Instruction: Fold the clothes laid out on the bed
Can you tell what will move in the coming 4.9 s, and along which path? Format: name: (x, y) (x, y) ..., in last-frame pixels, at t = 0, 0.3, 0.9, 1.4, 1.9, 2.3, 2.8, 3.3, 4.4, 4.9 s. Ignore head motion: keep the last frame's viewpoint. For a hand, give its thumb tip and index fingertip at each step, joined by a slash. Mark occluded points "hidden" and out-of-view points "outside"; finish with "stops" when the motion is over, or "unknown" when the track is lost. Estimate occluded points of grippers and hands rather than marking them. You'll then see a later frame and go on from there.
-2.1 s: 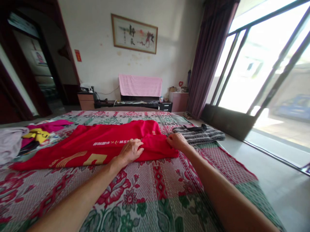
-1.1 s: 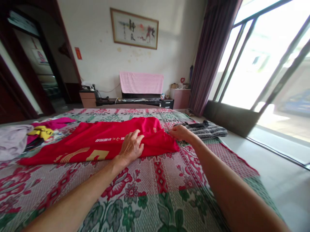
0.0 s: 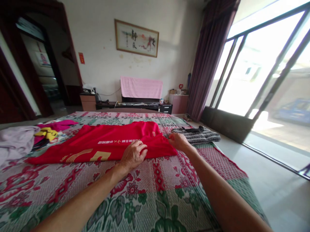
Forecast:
left hand: (146, 149)/(148, 148) (143, 136)/(141, 133) (139, 136)/(139, 135) (147, 139)/(147, 137) (147, 143)/(142, 137) (109, 144)/(107, 140) (61, 141)/(59, 145) (67, 142)/(67, 143) unknown
right hand: (170, 140)/(169, 142) (163, 135)/(162, 138) (161, 137)/(161, 137) (161, 132)/(159, 132) (158, 139)/(156, 139) (158, 139)/(156, 139) (158, 138)/(157, 139) (158, 138)/(157, 139) (158, 138)/(157, 139) (151, 137)/(147, 136)

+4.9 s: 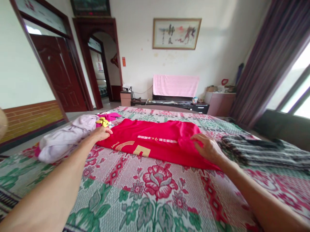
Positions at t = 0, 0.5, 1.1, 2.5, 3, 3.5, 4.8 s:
red printed T-shirt: (152, 140) (151, 139) (154, 141) (152, 139) (153, 144) (153, 150) (152, 148)
left hand: (107, 134)/(110, 134) (105, 134)/(107, 130) (99, 145)/(110, 139) (103, 140)/(108, 139) (99, 143)/(103, 147) unknown
right hand: (195, 141)/(190, 140) (182, 150)/(178, 147) (189, 156)/(186, 153) (207, 164)/(194, 163) (215, 172)/(209, 177) (218, 162)/(211, 165) (223, 157)/(220, 159)

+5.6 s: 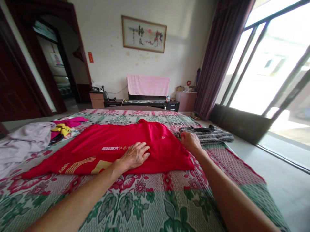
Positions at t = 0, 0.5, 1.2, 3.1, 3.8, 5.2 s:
left hand: (148, 153)/(150, 148) (148, 153)/(150, 149) (148, 154)/(150, 148) (148, 153)/(150, 148) (148, 154)/(147, 146) (115, 134)/(113, 129)
right hand: (183, 138)/(180, 138) (178, 140)/(175, 137) (180, 138)/(176, 136) (183, 144)/(182, 145) (160, 147)/(157, 140) (160, 147)/(159, 141)

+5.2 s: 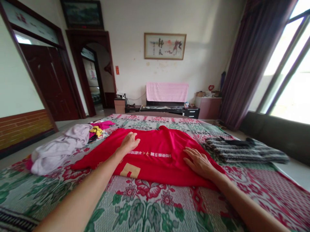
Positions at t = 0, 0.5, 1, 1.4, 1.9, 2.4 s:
left hand: (138, 139)/(137, 134) (113, 134)/(113, 132) (106, 141)/(103, 140) (103, 146)/(99, 143) (111, 134)/(110, 132) (117, 132)/(115, 129)

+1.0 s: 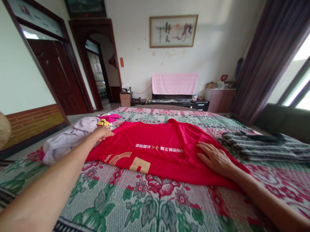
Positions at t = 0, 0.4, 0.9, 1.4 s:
left hand: (113, 134)/(111, 133) (110, 138)/(107, 136) (118, 127)/(117, 125) (124, 125)/(122, 122)

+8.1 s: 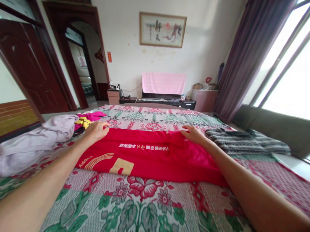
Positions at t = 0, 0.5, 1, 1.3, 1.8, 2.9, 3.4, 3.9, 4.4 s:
left hand: (108, 129)/(109, 127) (167, 137)/(164, 139) (170, 137)/(175, 136) (168, 149)/(178, 152) (168, 151)/(176, 156) (161, 143)/(164, 143) (161, 144)/(164, 142) (161, 144)/(165, 141) (162, 144)/(166, 144)
right hand: (182, 132)/(180, 130) (186, 131)/(182, 130) (192, 136)/(187, 135) (194, 133)/(188, 129) (188, 135)/(182, 135) (198, 137)/(196, 137) (195, 132)/(190, 132) (194, 128)/(191, 125) (173, 132)/(170, 130)

